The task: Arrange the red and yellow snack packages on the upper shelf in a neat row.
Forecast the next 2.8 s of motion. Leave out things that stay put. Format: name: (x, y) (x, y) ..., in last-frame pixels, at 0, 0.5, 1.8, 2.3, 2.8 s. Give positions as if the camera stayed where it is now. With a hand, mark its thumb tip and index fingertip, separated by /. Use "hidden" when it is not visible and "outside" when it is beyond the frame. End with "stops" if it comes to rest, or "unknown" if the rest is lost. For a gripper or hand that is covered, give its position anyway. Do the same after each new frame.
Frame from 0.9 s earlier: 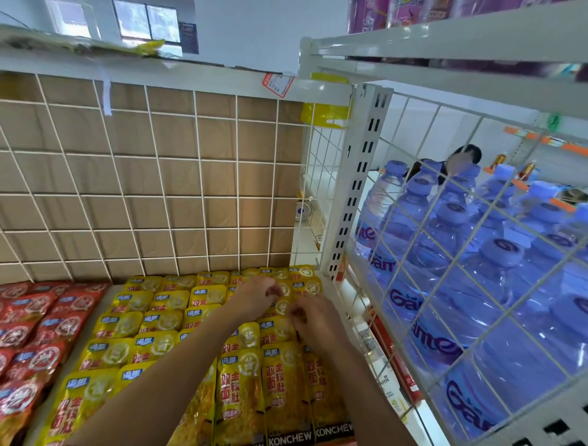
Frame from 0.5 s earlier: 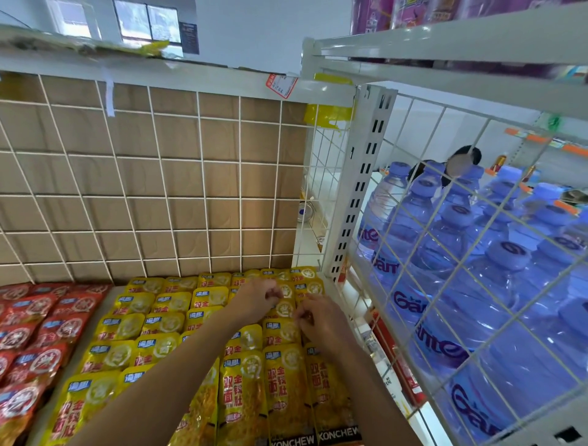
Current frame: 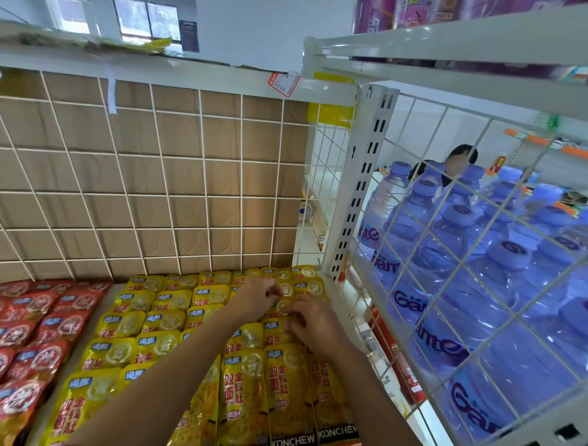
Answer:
left hand: (276, 293)/(281, 293) (275, 292)/(280, 293) (277, 294)/(280, 294) (277, 294)/(281, 293) (284, 313)/(286, 311)
right hand: (286, 317)/(279, 305) (283, 323)/(277, 310) (283, 312)/(283, 308) (271, 349)/(275, 335) (295, 314)/(294, 309)

